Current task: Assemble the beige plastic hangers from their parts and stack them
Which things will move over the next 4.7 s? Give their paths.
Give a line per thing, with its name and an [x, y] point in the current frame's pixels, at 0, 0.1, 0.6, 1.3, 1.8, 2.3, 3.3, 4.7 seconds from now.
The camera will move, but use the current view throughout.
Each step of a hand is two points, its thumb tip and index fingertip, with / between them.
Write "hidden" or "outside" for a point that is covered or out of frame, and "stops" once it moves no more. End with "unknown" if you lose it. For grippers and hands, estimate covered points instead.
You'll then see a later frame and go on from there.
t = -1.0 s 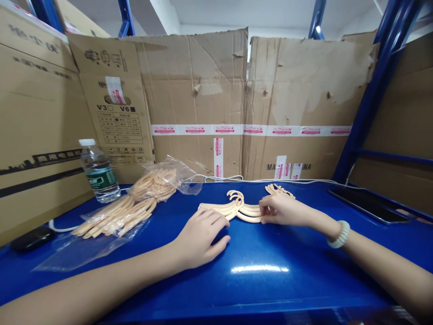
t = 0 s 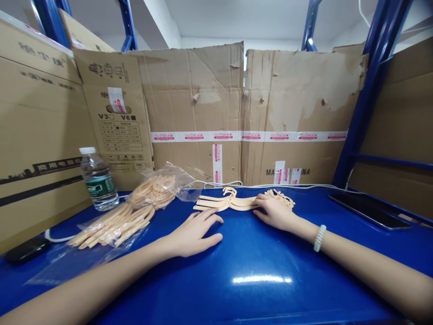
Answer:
beige plastic hanger body: [229, 204] [229, 203] [226, 201] [226, 201] [226, 201] [226, 201] [226, 201] [223, 197]
small beige hanger end piece: hidden hidden hidden hidden hidden hidden [284, 196] [264, 190]
left hand: [221, 236]/[224, 224] [220, 234]/[224, 223] [219, 230]/[221, 218] [214, 226]/[217, 220] [215, 226]/[217, 220] [214, 226]/[217, 221] [216, 224]/[215, 206] [210, 213]/[221, 204]
right hand: [256, 211]/[252, 209] [255, 211]/[250, 208] [251, 213]/[245, 205] [249, 229]/[239, 220] [249, 228]/[239, 220] unknown

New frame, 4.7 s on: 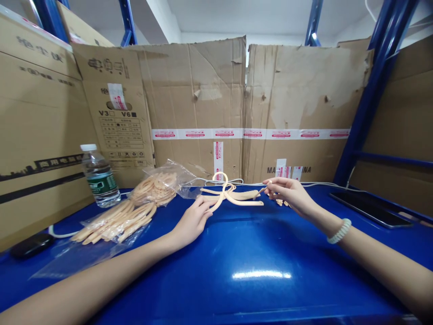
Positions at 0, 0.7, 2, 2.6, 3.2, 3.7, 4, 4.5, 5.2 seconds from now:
beige plastic hanger body: [225, 194] [225, 197] [226, 202] [223, 194] [223, 197] [229, 212] [228, 210] [230, 213] [227, 215]
small beige hanger end piece: [265, 188] [263, 185] [269, 193] [270, 188] [275, 193] [287, 218] [286, 220] [292, 229] [287, 223]
left hand: [211, 210]/[222, 202] [212, 211]/[217, 209] [210, 211]/[215, 211] [213, 209]/[221, 203] [209, 207]/[215, 206] [206, 216]/[212, 218] [202, 215]/[207, 217] [199, 222]/[205, 221] [197, 211]/[201, 215]
right hand: [267, 185]/[264, 184] [260, 196]/[264, 187] [259, 203]/[266, 204] [256, 198]/[264, 198] [277, 191]/[274, 191] [287, 221]/[289, 219] [286, 222]/[291, 219] [292, 234]/[297, 227] [287, 223]/[287, 219]

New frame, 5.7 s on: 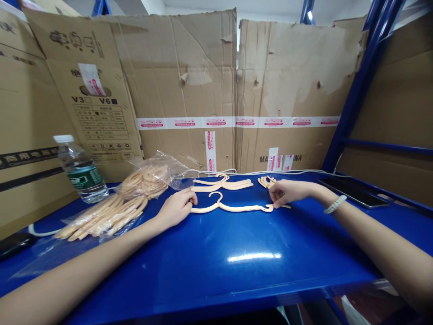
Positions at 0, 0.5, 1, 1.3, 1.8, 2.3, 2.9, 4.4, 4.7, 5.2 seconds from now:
beige plastic hanger body: [221, 185] [221, 185] [221, 185] [222, 184] [227, 184] [235, 166] [224, 182] stops
left hand: [188, 203]/[195, 205] [192, 202]/[199, 203] [193, 201]/[200, 202] [193, 201]/[200, 203] [193, 201]/[200, 203] [193, 196]/[201, 189] [203, 199]/[210, 198] [202, 197]/[210, 197] stops
right hand: [274, 208]/[276, 205] [266, 185]/[269, 188] [259, 189]/[251, 183] [256, 190]/[246, 184] [255, 191]/[254, 193] [261, 187]/[261, 188] [257, 190]/[259, 190] [270, 164]/[267, 164] [264, 168]/[264, 165] [258, 186]/[260, 181]

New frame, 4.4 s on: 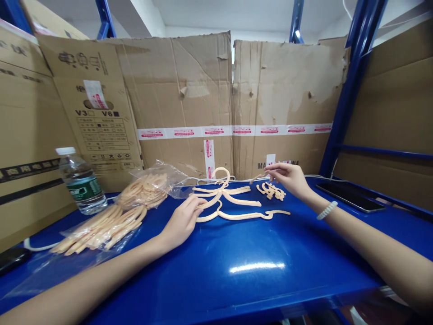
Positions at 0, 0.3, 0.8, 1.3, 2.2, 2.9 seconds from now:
beige plastic hanger body: [223, 191] [221, 190] [221, 191] [221, 191] [216, 186] [220, 217]
small beige hanger end piece: [262, 176] [262, 179] [262, 179] [261, 186] [272, 170] [283, 217]
left hand: [202, 206]/[209, 205] [201, 204]/[209, 203] [200, 205]/[207, 204] [200, 204]/[207, 204] [202, 204]/[207, 202] [196, 223]/[196, 226]
right hand: [267, 172]/[265, 171] [262, 176]/[262, 173] [257, 193]/[258, 188] [254, 194]/[257, 195] [262, 175]/[259, 175] [280, 222]/[281, 216]

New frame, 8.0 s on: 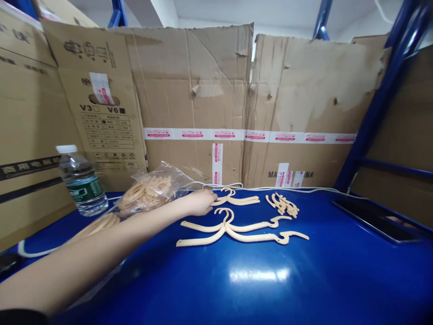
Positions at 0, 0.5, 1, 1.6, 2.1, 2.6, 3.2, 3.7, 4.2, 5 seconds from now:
beige plastic hanger body: [228, 199] [226, 197] [229, 187] [225, 206] [223, 209] [220, 213] [220, 219] [223, 219] [222, 223] [220, 210]
small beige hanger end piece: hidden hidden hidden [288, 182] [278, 189] [292, 209] [288, 212] [286, 213] [285, 210] [289, 204]
left hand: [211, 207]/[215, 204] [214, 203]/[215, 206] [216, 194]/[219, 195] [211, 226]/[213, 225] [209, 233]/[215, 226] [208, 234]/[215, 227] [208, 236]/[216, 233] [209, 238]/[215, 236] [209, 239]/[215, 237] [210, 238]/[217, 231]

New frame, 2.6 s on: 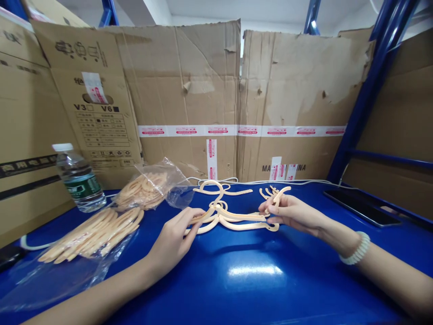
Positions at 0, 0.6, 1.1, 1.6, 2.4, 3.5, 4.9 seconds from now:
beige plastic hanger body: [216, 207] [216, 213] [218, 214] [218, 217] [214, 205] [217, 225] [224, 217]
small beige hanger end piece: [278, 197] [274, 200] [272, 200] [272, 198] [276, 192] [278, 225] hidden
left hand: [199, 222]/[206, 215] [199, 224]/[207, 221] [200, 225]/[206, 223] [200, 226]/[206, 225] [201, 225]/[208, 219] [193, 233]/[193, 236] [193, 228]/[199, 219]
right hand: [266, 208]/[264, 209] [263, 212]/[267, 214] [262, 209]/[266, 218] [262, 213]/[269, 214] [267, 199]/[266, 200] [278, 225]/[284, 225] [262, 215]/[255, 214]

